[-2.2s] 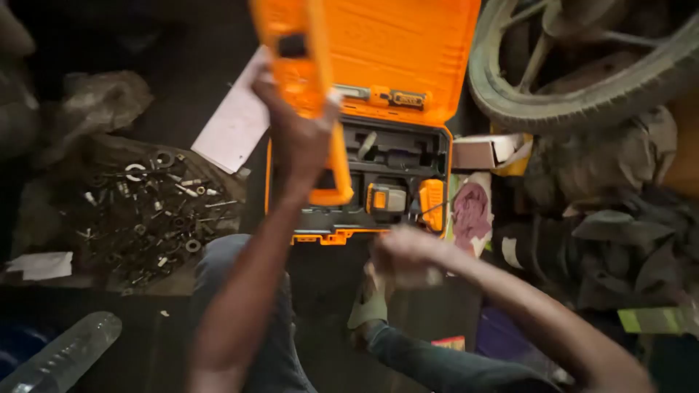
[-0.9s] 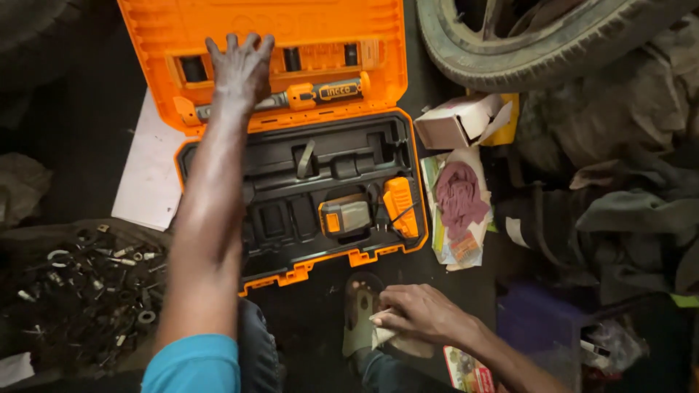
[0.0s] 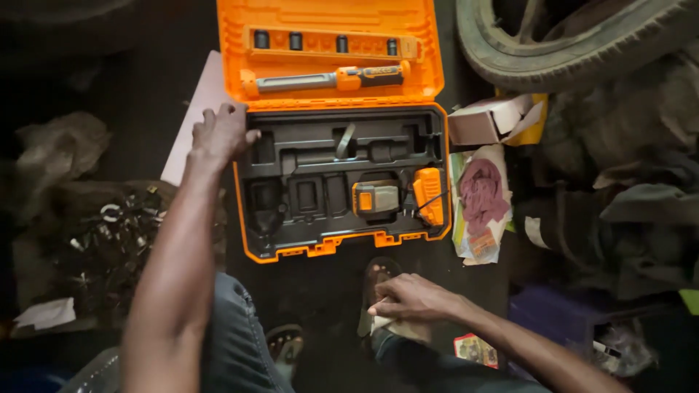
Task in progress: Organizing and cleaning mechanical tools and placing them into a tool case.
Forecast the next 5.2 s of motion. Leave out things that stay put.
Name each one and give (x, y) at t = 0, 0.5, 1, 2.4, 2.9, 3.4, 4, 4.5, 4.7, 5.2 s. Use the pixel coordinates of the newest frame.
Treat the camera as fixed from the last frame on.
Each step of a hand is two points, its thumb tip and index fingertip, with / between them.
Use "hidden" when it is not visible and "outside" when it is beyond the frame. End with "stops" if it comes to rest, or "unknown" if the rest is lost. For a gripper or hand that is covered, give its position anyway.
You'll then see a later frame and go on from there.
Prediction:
gray-beige cleaning rag: (400, 329) (397, 337) (396, 330) (398, 229) hidden hidden (376, 169) (338, 211) (306, 231) (253, 163)
small translucent plastic box: (345, 141) (345, 141) (345, 141) (357, 143) hidden hidden hidden hidden (249, 187) (191, 183)
left hand: (262, 133)/(244, 109) (258, 141)/(246, 110) (249, 153)/(239, 127) (353, 131)/(345, 129) (373, 127)/(386, 124) (370, 143)/(376, 152) (338, 167)/(341, 142) (326, 199)/(328, 163) (276, 170)/(276, 159) (234, 160)/(224, 147)
right hand: (373, 312)/(390, 307) (371, 320)/(394, 316) (370, 311)/(389, 311) (392, 197)/(393, 193) (360, 165)/(373, 146) (376, 182)/(373, 175) (436, 152)/(449, 144) (356, 177)/(351, 161) (332, 175)/(326, 164) (248, 211)/(245, 195)

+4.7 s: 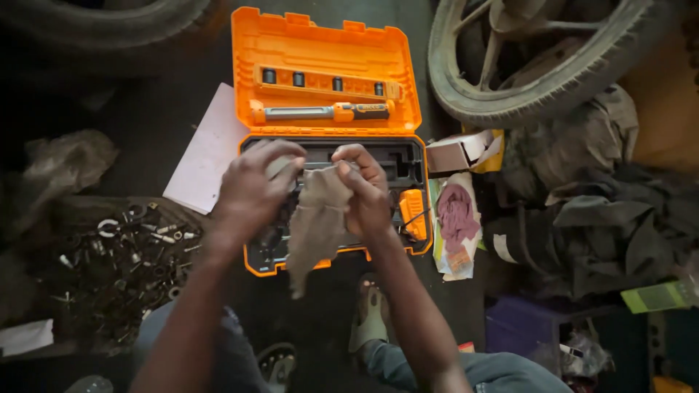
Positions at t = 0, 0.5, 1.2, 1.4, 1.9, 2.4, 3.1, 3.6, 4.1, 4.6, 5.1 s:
gray-beige cleaning rag: (318, 218) (270, 163) (379, 154) (298, 151) (339, 165) (350, 149) (315, 159) (285, 159) (269, 163) (317, 179) (333, 186)
small translucent plastic box: (280, 171) (240, 162) (243, 158) (237, 157) (284, 172) (306, 179) (274, 214) (276, 215) (277, 215) (289, 200) (289, 198)
left hand: (296, 163)/(295, 155) (265, 152)/(257, 141) (263, 149)/(259, 142) (259, 149)/(254, 141) (259, 162)/(260, 155) (299, 170)/(298, 159) (262, 215)/(265, 201) (263, 218)/(264, 205) (264, 214)/(263, 206) (285, 198)/(279, 194) (294, 191)/(266, 168)
right hand: (341, 170)/(336, 161) (257, 211)/(252, 197) (347, 158)/(342, 150) (295, 158)/(287, 147) (339, 159)/(340, 151) (331, 170)/(326, 156) (285, 172)/(283, 158) (253, 185)/(255, 173) (261, 170)/(262, 167) (296, 197)/(285, 181) (298, 195)/(299, 185)

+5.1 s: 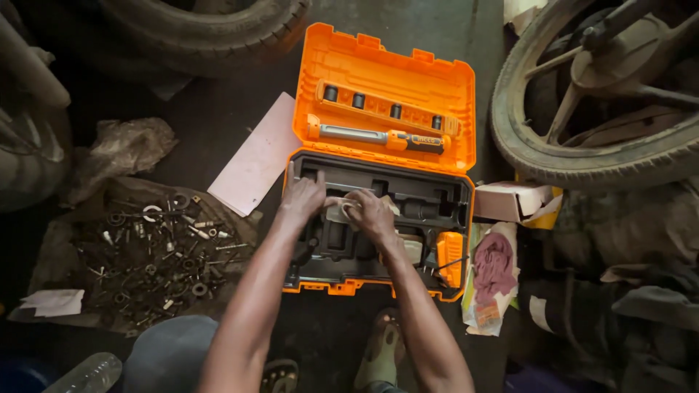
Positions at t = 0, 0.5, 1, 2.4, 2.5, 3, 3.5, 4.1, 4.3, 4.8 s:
small black piece: hidden hidden hidden hidden hidden (272, 148) (276, 143) (344, 187) (384, 212) (390, 222)
left hand: (341, 202)/(317, 175) (333, 229)/(315, 201) (333, 230)/(315, 202) (309, 182)/(310, 183) (305, 176)/(309, 173) (272, 148)/(275, 144) (273, 141)/(272, 139) (365, 202)/(368, 188) (374, 221)/(378, 202) (379, 229)/(382, 212)

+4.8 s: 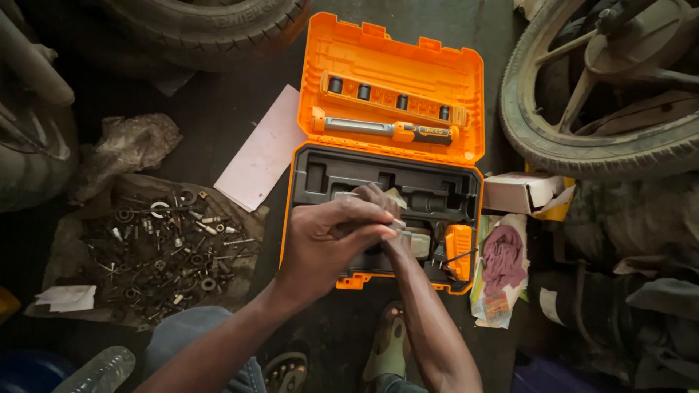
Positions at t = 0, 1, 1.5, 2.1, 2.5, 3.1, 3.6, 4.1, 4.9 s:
gray-beige cleaning rag: (394, 199) (391, 198) (391, 200) (390, 201) (390, 200) (379, 224) (387, 212) (391, 204) (376, 218)
small translucent plastic box: hidden (343, 202) (342, 205) (342, 206) (343, 208) (356, 196) (352, 201) (345, 207) (344, 204)
small black piece: (398, 226) (294, 139) (287, 132) (285, 133) (291, 135) hidden hidden hidden hidden
left hand: (386, 233)/(389, 215) (294, 143)/(294, 140) (285, 137)/(281, 135) (286, 140)/(278, 131) (292, 140)/(285, 134) (316, 188)/(316, 182) (312, 190)/(314, 191) (292, 159)/(295, 158) (340, 199)/(341, 196)
right hand: (353, 208)/(352, 198) (352, 201)/(353, 191) (352, 202)/(353, 193) (351, 203)/(352, 194) (352, 204)/(353, 198) (368, 196)/(363, 191) (364, 201)/(362, 194) (356, 207)/(355, 200) (357, 201)/(351, 191)

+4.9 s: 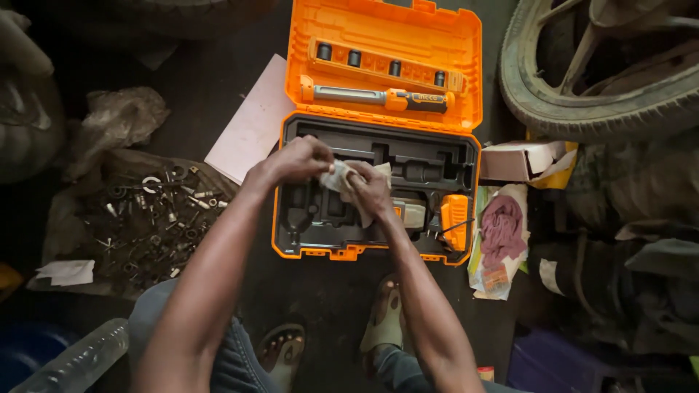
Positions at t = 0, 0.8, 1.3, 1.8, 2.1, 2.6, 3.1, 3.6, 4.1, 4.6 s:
gray-beige cleaning rag: (368, 190) (325, 130) (309, 132) (312, 136) (289, 137) (360, 164) (331, 145) (385, 147) (334, 143) (385, 146)
small translucent plastic box: (335, 176) (221, 103) (207, 114) (206, 118) (233, 118) (242, 117) (259, 116) (278, 110) (248, 117) (300, 114)
left hand: (330, 170)/(331, 167) (230, 114)/(229, 107) (212, 127)/(215, 120) (213, 129)/(213, 125) (239, 133)/(237, 128) (249, 132)/(247, 128) (258, 134)/(260, 127) (281, 127)/(279, 124) (251, 135)/(249, 132) (297, 130)/(298, 126)
right hand: (349, 173)/(343, 163) (290, 156)/(305, 139) (291, 198)/(301, 161) (308, 162)/(301, 160) (297, 149)/(292, 127) (381, 140)/(372, 134) (309, 164)/(311, 145) (375, 142)/(385, 139) (312, 166)/(317, 163) (378, 144)/(379, 136)

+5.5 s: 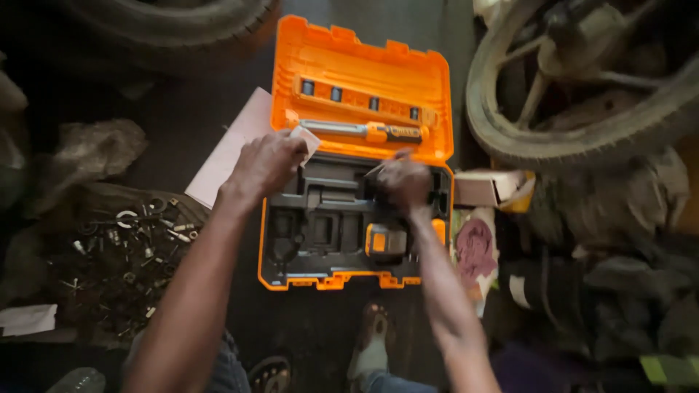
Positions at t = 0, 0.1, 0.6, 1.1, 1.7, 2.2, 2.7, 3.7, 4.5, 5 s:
gray-beige cleaning rag: (388, 172) (419, 158) (416, 182) (436, 185) (420, 183) (428, 185) (382, 190) (432, 195) (335, 191) (286, 214)
small translucent plastic box: (305, 143) (308, 144) (321, 148) (326, 150) (336, 148) (345, 147) (344, 149) (334, 154) (308, 153) (311, 152)
left hand: (300, 156)/(300, 155) (300, 161)/(304, 156) (310, 164)/(320, 156) (313, 169)/(323, 163) (332, 159)/(329, 157) (339, 157)/(338, 158) (340, 159)/(340, 158) (328, 169)/(327, 164) (301, 167)/(302, 164) (298, 166)/(304, 161)
right hand: (389, 164)/(389, 164) (406, 162)/(410, 153) (411, 174)/(414, 180) (429, 174)/(439, 171) (413, 188)/(416, 178) (432, 176)/(432, 167) (387, 196)/(382, 179) (430, 205)/(440, 192) (333, 197)/(334, 189) (296, 221)/(301, 213)

